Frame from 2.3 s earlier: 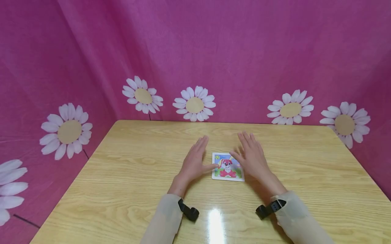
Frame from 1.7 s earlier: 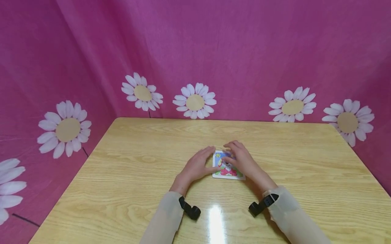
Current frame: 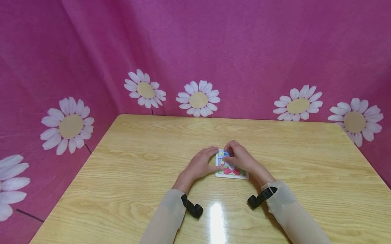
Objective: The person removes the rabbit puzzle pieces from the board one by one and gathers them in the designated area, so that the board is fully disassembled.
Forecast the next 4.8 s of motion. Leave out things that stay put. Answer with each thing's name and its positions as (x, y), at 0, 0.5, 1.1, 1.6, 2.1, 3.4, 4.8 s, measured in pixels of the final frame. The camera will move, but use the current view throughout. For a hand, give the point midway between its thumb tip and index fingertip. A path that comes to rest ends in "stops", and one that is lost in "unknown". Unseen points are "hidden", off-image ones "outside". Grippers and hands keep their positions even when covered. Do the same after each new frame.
blue puzzle piece with yellow-green sun: (221, 153) (222, 153) (223, 153) (231, 152) (241, 153) (257, 155) (255, 156)
right hand: (225, 153) (225, 152) (226, 151) (235, 151) (244, 151) (259, 153) (253, 152)

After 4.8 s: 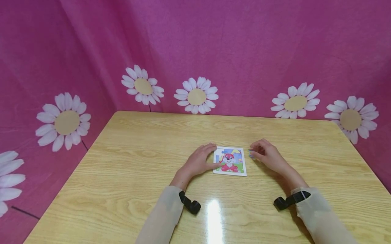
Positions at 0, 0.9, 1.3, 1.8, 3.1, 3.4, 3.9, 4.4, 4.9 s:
blue puzzle piece with red rabbit ears: (228, 152) (228, 152) (227, 152) (227, 151) (228, 152) (232, 151) (245, 152) (255, 152) (265, 154)
right hand: (251, 149) (233, 151) (232, 151) (233, 151) (232, 149) (237, 148) (249, 149) (259, 150) (269, 151)

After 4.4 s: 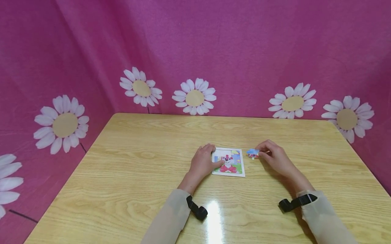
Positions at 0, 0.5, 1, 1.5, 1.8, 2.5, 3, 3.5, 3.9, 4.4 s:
blue puzzle piece with red rabbit ears: (253, 152) (263, 154) (265, 154) stops
right hand: (257, 150) (267, 151) (268, 152) (268, 151) (268, 151) (255, 150) (237, 153) (236, 153) (236, 152) (238, 150)

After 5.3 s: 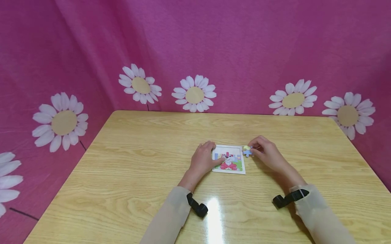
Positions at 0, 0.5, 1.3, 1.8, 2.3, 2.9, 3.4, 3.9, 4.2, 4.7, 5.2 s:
blue puzzle piece with pale yellow patch: (247, 150) (258, 151) (273, 151) (279, 151) stops
right hand: (250, 147) (261, 148) (275, 148) (281, 148) (283, 148) (279, 148) (275, 147) (250, 149) (236, 150) (224, 155) (223, 155)

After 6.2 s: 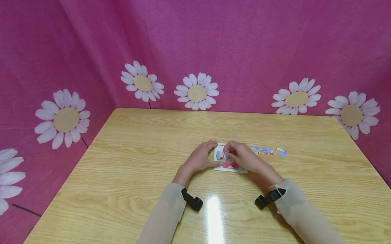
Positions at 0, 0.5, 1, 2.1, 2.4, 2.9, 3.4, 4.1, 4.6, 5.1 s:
blue puzzle piece with cream rabbit ear: (221, 155) (229, 155) (241, 157) (256, 160) stops
right hand: (226, 152) (235, 153) (246, 154) (261, 157) (260, 158) (260, 157) (254, 154) (233, 154) stops

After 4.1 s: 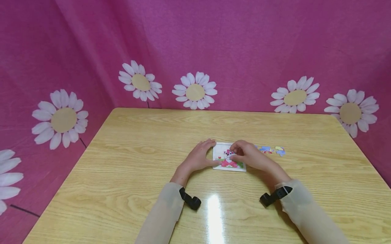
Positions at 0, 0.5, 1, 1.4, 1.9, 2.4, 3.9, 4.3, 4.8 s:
puzzle piece with rabbit face: (229, 155) (229, 155) (229, 155) (228, 154) (229, 154) (236, 155) (268, 159) stops
right hand: (231, 153) (230, 153) (230, 152) (230, 151) (232, 149) (239, 150) (269, 154) (272, 154) (273, 155)

